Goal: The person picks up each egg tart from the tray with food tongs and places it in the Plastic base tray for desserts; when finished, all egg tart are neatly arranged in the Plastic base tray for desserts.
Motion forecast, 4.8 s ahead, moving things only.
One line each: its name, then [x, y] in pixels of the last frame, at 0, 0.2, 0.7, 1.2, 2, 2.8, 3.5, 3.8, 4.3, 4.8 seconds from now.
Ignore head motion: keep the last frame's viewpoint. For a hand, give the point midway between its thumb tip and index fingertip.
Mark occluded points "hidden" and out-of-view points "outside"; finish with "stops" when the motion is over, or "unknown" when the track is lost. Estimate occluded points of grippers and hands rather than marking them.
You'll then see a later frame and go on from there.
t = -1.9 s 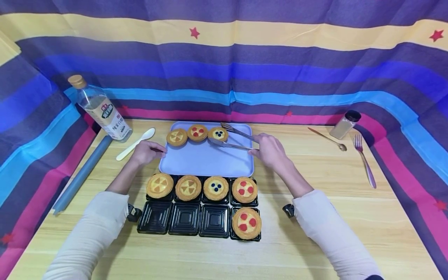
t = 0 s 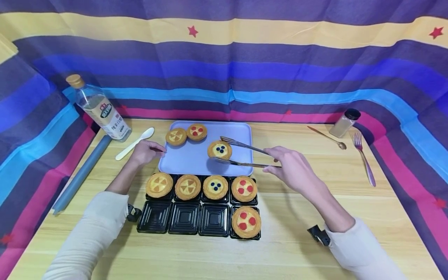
metal food tongs: [256, 158] [258, 166] [259, 189] [260, 206] [260, 218] [260, 218] [251, 184] [243, 166] [235, 144] [227, 136]
egg tart with blueberries: [220, 151] [220, 162] [217, 186] [213, 207] [213, 220] stops
right hand: [263, 160] [266, 170] [270, 192] [268, 210] [266, 220] [266, 220] [256, 187] [247, 169] [240, 145] [230, 138]

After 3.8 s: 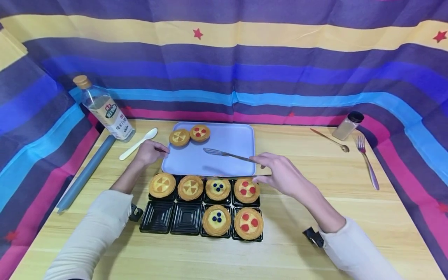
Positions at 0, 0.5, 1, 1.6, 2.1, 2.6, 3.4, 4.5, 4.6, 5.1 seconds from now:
metal food tongs: [246, 167] [238, 146] [230, 137] [226, 136] [227, 137] [231, 140] [238, 153] [228, 200] [227, 205] [226, 215]
egg tart with red berries: [200, 133] [200, 133] [200, 133] [200, 133] [201, 134] [204, 137] [204, 149] [185, 203] [184, 208] [185, 219]
right hand: [250, 170] [243, 147] [234, 139] [229, 139] [231, 140] [236, 142] [244, 155] [236, 204] [235, 208] [232, 218]

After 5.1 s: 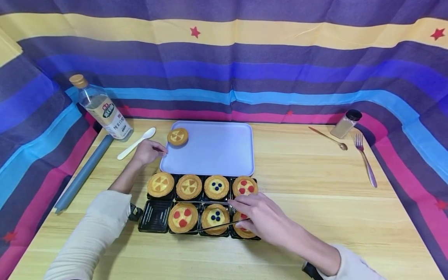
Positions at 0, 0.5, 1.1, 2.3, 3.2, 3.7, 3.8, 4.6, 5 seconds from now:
metal food tongs: [224, 214] [225, 214] [225, 212] [213, 145] [203, 140] [203, 139] [203, 139] [215, 146] [220, 157]
egg tart with yellow fruit wedges: [178, 137] [178, 137] [178, 137] [178, 137] [178, 137] [178, 137] [178, 137] [184, 143] [185, 153]
right hand: [231, 217] [230, 217] [230, 214] [217, 147] [207, 142] [207, 143] [207, 143] [219, 148] [224, 159]

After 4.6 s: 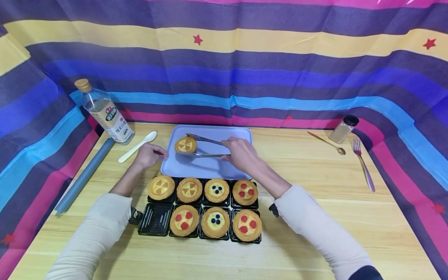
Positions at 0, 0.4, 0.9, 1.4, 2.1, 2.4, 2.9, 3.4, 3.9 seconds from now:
metal food tongs: [216, 149] [221, 159] [216, 177] [207, 199] [194, 214] [194, 215] [200, 214] [254, 195] [286, 175]
egg tart with yellow fruit wedges: [186, 146] [186, 156] [177, 175] [163, 201] [154, 219] stops
right hand: [219, 151] [224, 161] [220, 180] [210, 201] [197, 216] [196, 217] [204, 216] [259, 199] [292, 183]

